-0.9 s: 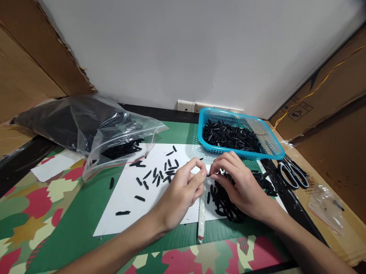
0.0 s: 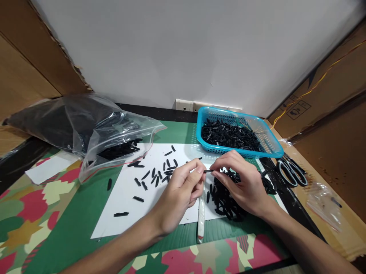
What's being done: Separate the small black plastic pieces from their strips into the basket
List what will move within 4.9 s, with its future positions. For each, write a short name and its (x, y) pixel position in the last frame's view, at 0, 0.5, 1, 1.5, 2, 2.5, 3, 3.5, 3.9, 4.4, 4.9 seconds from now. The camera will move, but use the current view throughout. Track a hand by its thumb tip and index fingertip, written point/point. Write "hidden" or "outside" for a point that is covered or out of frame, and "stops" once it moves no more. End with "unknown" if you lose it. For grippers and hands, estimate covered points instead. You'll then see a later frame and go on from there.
small black plastic strip: (208, 171) (209, 171) (208, 173) (210, 176) (211, 173) (214, 176) (213, 178) hidden hidden hidden hidden
left hand: (208, 164)/(203, 181) (208, 166)/(202, 183) (207, 167)/(202, 183) (209, 170)/(207, 184) (213, 172)/(210, 182) (213, 175)/(212, 185) (217, 178)/(217, 189) (212, 175)/(210, 189) (201, 158)/(196, 174) (206, 163)/(198, 177) (215, 175)/(205, 192)
right hand: (216, 171)/(213, 174) (215, 171)/(213, 173) (213, 173)/(213, 175) (214, 180)/(212, 181) (216, 177)/(214, 185) (217, 175)/(214, 184) (216, 179)/(218, 195) (210, 182)/(209, 195) (214, 181)/(216, 187) (209, 199)/(209, 200) (216, 191)/(215, 182)

